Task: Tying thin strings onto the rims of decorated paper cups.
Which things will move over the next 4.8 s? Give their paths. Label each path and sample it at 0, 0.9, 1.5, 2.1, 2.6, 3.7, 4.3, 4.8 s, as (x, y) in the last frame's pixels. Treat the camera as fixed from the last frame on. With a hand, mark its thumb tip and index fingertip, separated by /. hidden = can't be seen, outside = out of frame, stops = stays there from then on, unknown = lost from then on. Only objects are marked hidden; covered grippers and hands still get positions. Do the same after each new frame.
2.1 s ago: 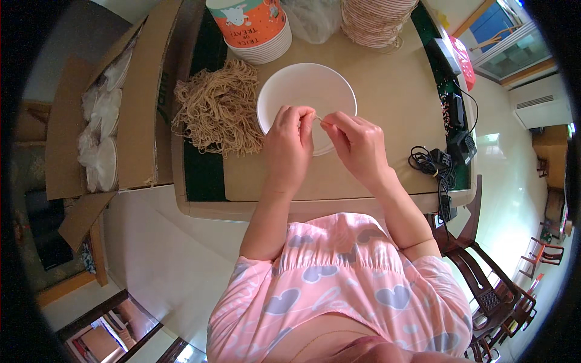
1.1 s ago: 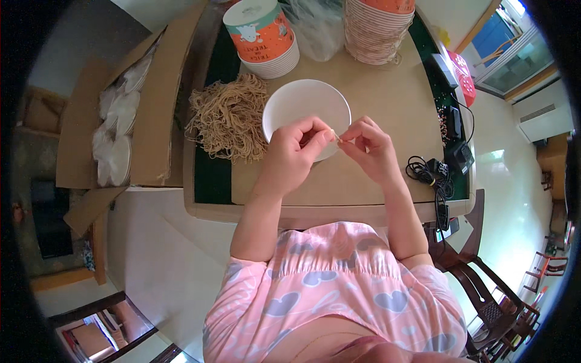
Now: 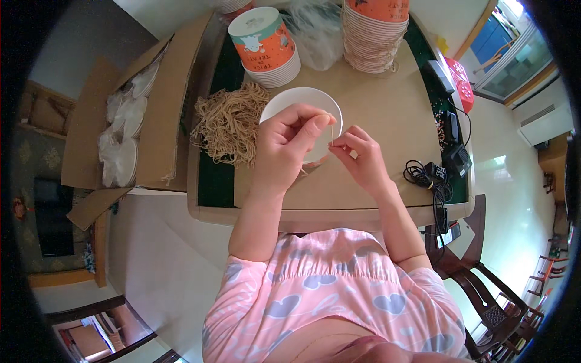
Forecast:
orange Halloween paper cup with white inside: (304, 123) (344, 150) (317, 115) (317, 115) (317, 115) (343, 95) (323, 106) (319, 107)
thin beige string: (331, 133) (286, 100) (284, 115) (291, 153) (302, 167) (343, 141) (333, 147) (338, 160)
left hand: (322, 117)/(327, 118) (247, 111)/(269, 91) (275, 128)/(295, 113) (288, 167)/(309, 164) (302, 175)/(316, 174) (348, 123)/(348, 118) (340, 129)/(338, 126) (339, 135)/(340, 122)
right hand: (334, 150)/(335, 145) (349, 108)/(351, 104) (320, 188)/(314, 185) (315, 201)/(312, 196) (352, 159)/(350, 152) (353, 139)/(352, 126) (334, 155)/(350, 126) (350, 154)/(356, 133)

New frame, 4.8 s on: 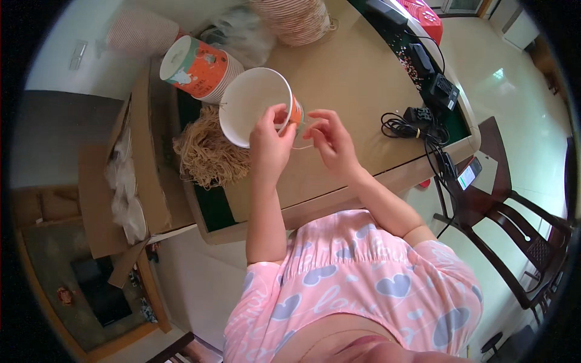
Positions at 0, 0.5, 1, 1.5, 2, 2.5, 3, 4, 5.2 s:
thin beige string: (301, 148) (295, 146) (298, 143) (282, 135) (281, 133) (297, 138) (294, 140) (294, 147) (277, 140)
left hand: (292, 123)/(288, 110) (300, 158)/(302, 151) (302, 152)/(296, 136) (294, 141)/(293, 157) (293, 143)/(289, 151) (295, 141)/(291, 142) (282, 118)/(284, 110) (283, 115)/(281, 115) (277, 143)/(270, 135)
right hand: (314, 136)/(310, 114) (315, 153)/(314, 146) (311, 146)/(310, 144) (305, 150)/(303, 147) (302, 149)/(300, 146) (303, 141)/(303, 138) (301, 121)/(305, 122) (302, 127)/(302, 119) (294, 119)/(298, 117)

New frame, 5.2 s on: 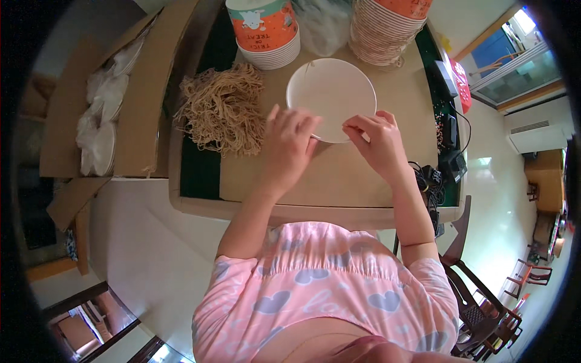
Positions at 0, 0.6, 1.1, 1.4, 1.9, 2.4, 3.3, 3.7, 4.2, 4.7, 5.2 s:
orange Halloween paper cup with white inside: (330, 100) (324, 106) (305, 128) (307, 125) (307, 122) (305, 122) (308, 113) (308, 111) (307, 112) (307, 110) (302, 113)
thin beige string: (320, 138) (298, 135) (334, 152) (334, 151) (342, 150) (343, 142) (345, 142) (346, 131) (347, 138) (347, 134) (342, 129)
left hand: (317, 141)/(319, 131) (335, 156)/(329, 146) (332, 156)/(330, 151) (341, 155)/(331, 148) (345, 148)/(340, 145) (346, 150)/(338, 148) (333, 150)/(337, 144) (350, 141)/(341, 138) (345, 141)/(339, 138) (337, 145)/(343, 140) (338, 140)/(333, 137)
right hand: (348, 128)/(351, 128) (338, 130)/(340, 129) (338, 157)/(341, 155) (342, 149)/(342, 145) (353, 137)/(347, 128) (346, 137)/(350, 138) (349, 132)/(347, 132) (353, 127)/(349, 116) (349, 130)/(349, 127) (348, 125)/(349, 122) (346, 131)/(347, 127)

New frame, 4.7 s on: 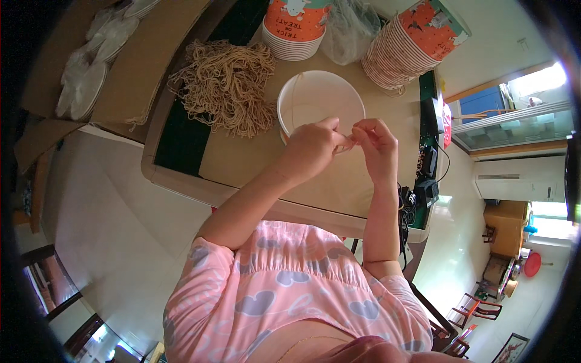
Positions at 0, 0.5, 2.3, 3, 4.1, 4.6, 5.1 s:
orange Halloween paper cup with white inside: (320, 107) (315, 108) (317, 110) (315, 108) (312, 119) (316, 116) (325, 104)
thin beige string: (350, 140) (348, 134) (343, 142) (337, 134) (329, 140) (332, 136) (351, 134)
left hand: (339, 148)/(346, 144) (342, 143)/(337, 139) (334, 133)/(332, 130) (332, 131)/(331, 126) (320, 137)/(321, 132) (327, 136)/(327, 132) (342, 132)/(342, 128)
right hand: (354, 132)/(355, 130) (350, 137)/(352, 134) (386, 147)/(373, 140) (339, 143)/(345, 137) (335, 147)/(339, 142) (336, 144)/(340, 141) (352, 137)/(358, 132)

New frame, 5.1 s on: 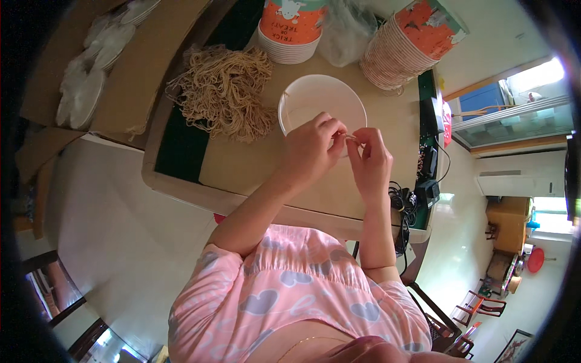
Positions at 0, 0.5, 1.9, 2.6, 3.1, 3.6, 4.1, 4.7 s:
orange Halloween paper cup with white inside: (322, 109) (321, 113) (321, 113) (320, 112) (319, 113) (323, 140) (329, 156) (326, 149)
thin beige string: (350, 138) (339, 132) (337, 132) (337, 131) (341, 132) (357, 138) (343, 125) (321, 106)
left hand: (340, 136)/(340, 132) (332, 133)/(330, 129) (331, 134)/(328, 130) (330, 130)/(327, 128) (334, 134)/(330, 129) (351, 139)/(348, 136) (323, 118)/(324, 120) (300, 98)/(297, 98)
right hand: (350, 142)/(356, 136) (345, 139)/(346, 133) (344, 138)/(345, 135) (345, 137)/(346, 135) (347, 137)/(349, 132) (360, 143)/(362, 141) (366, 148)/(369, 147) (365, 128)/(362, 124)

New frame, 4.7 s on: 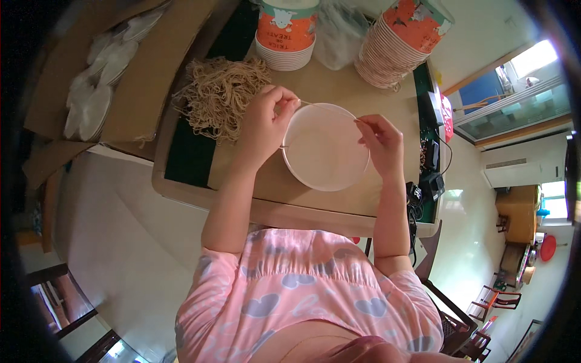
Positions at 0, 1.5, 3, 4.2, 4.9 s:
orange Halloween paper cup with white inside: (326, 147) (321, 223) (451, 15) (414, 14) (412, 13)
orange Halloween paper cup with white inside: (288, 22) (288, 22) (288, 22) (288, 22) outside
left hand: (297, 100)/(294, 101) (295, 182)/(298, 183) (264, 330)/outside (269, 139)/(259, 130) outside
right hand: (362, 124)/(359, 121) (343, 210)/(321, 184) (486, 16)/(486, 6) (432, 34)/(432, 14) (327, 23)/outside

